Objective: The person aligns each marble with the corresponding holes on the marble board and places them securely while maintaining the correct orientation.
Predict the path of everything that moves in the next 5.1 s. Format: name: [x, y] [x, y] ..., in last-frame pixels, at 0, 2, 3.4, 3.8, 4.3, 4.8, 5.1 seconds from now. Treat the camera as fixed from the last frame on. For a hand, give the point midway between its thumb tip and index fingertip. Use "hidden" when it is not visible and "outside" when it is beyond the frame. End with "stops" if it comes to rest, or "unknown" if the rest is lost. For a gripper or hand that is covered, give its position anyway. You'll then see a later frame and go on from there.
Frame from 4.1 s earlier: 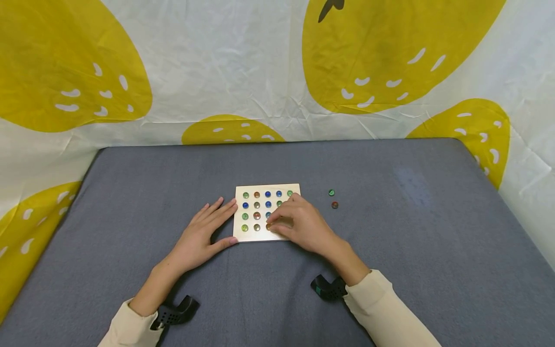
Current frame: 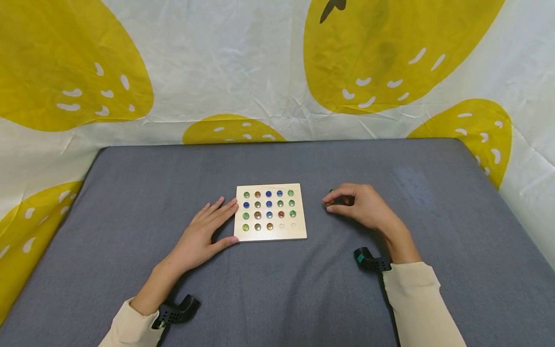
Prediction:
red glass marble: [327, 205] [283, 225] stops
right hand: [332, 207] [289, 230] [286, 230] [287, 230] [297, 220] [320, 200] [333, 194]

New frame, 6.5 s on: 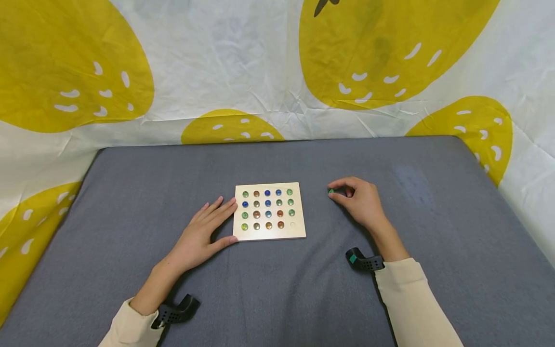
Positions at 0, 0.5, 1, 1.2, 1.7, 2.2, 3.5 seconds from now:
green glass marble: [330, 191] [331, 193] [325, 192] [316, 199] [303, 212] [296, 220] [293, 224]
right hand: [336, 191] [336, 192] [330, 194] [321, 200] [308, 214] [299, 223] [298, 227]

